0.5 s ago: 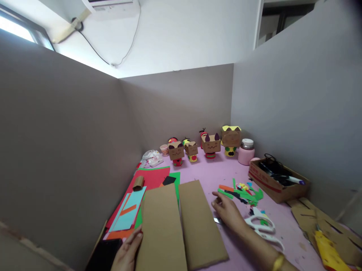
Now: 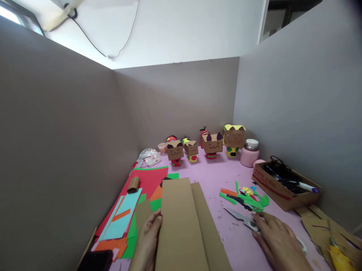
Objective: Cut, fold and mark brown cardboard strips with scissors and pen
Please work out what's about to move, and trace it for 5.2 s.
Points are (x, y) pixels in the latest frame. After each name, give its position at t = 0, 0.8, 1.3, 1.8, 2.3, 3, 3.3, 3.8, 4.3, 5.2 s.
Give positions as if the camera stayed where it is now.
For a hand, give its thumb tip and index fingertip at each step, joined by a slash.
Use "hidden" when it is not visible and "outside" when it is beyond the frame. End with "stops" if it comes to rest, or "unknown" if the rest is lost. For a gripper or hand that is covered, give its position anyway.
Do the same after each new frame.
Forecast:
brown cardboard rectangle: (180, 228) (188, 225) (187, 219) (187, 219) (188, 219) (193, 235) (190, 240) (191, 243) (192, 240) (194, 235)
brown cardboard rectangle: (208, 232) (209, 230) (207, 223) (206, 221) (207, 219) (209, 223) (210, 227) (211, 229) (215, 230) (211, 226)
left hand: (164, 216)/(163, 208) (198, 257)/(195, 213) (204, 239)/(194, 214) (206, 239)/(194, 212) (201, 234)/(195, 213) (204, 213)/(200, 196) stops
right hand: (253, 231)/(249, 217) (223, 244)/(214, 227) (223, 244)/(212, 228) (218, 247)/(211, 232) (208, 261)/(204, 241) outside/(207, 250) outside/(206, 255) outside/(208, 256) (225, 249)/(215, 243) (222, 251)/(213, 235)

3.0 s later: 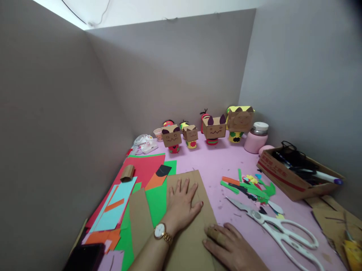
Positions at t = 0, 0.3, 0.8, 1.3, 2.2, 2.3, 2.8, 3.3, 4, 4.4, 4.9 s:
brown cardboard rectangle: (189, 227) (187, 232) (187, 235) (189, 232) (191, 227) (191, 226) (191, 227) (192, 227) (188, 231) (190, 228) (191, 228)
brown cardboard rectangle: (208, 217) (208, 222) (210, 224) (215, 227) (210, 219) stops
right hand: (211, 270)/(205, 244) outside/(204, 250) outside/(206, 251) (225, 246)/(214, 238) (221, 245)/(212, 228) (221, 245)/(212, 228) (220, 244)/(210, 227) (223, 240)/(212, 227) outside/(205, 244) outside/(205, 243) (228, 236)/(220, 228)

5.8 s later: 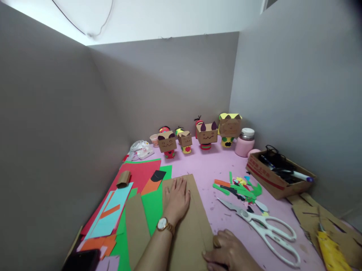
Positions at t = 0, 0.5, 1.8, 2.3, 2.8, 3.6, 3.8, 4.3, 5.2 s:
brown cardboard rectangle: (185, 225) (185, 212) (185, 222) (186, 224) (184, 220) (185, 226) (185, 227) (187, 226) (185, 223)
blue pencil: hidden hidden (278, 152) (295, 160) (288, 145) (213, 250) (215, 251) (209, 177) (197, 180)
right hand: (204, 265)/(205, 264) (194, 251)/(204, 250) (268, 147)/(271, 146) (277, 145)/(279, 147) (283, 148)/(284, 154) outside/(206, 264) outside/(207, 265) (194, 171)/(192, 179) (184, 175)/(187, 182)

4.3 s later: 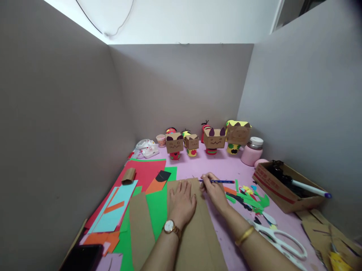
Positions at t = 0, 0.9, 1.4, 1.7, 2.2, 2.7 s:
blue pencil: (218, 181) (204, 183) (205, 187) (205, 189) (208, 194) (211, 203)
right hand: (203, 174)/(200, 182) (191, 177)/(193, 184) (191, 181)/(193, 187) (191, 181)/(194, 188) (193, 186)/(195, 192) (195, 193)/(199, 200)

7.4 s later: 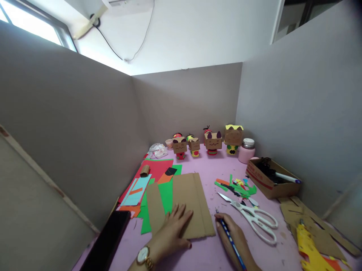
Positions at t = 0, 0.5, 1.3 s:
brown cardboard rectangle: (187, 203) (164, 186) (156, 201)
brown cardboard rectangle: (204, 205) (204, 205) (193, 203)
blue pencil: (231, 241) (232, 244) (236, 252)
left hand: (186, 251)/(192, 212) (149, 217)/(162, 201) (193, 233)/(199, 217)
right hand: (218, 221)/(215, 217) (219, 224)/(216, 220) (213, 232)/(215, 242)

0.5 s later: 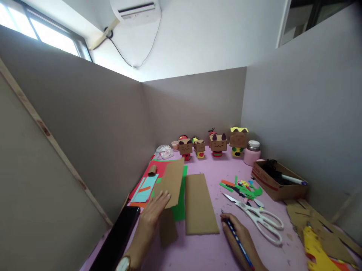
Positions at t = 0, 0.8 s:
brown cardboard rectangle: (171, 183) (164, 198)
blue pencil: (237, 240) (241, 247)
left hand: (158, 211)/(170, 197) (199, 229)/(204, 214)
right hand: (224, 221)/(221, 218) (218, 228)/(220, 238)

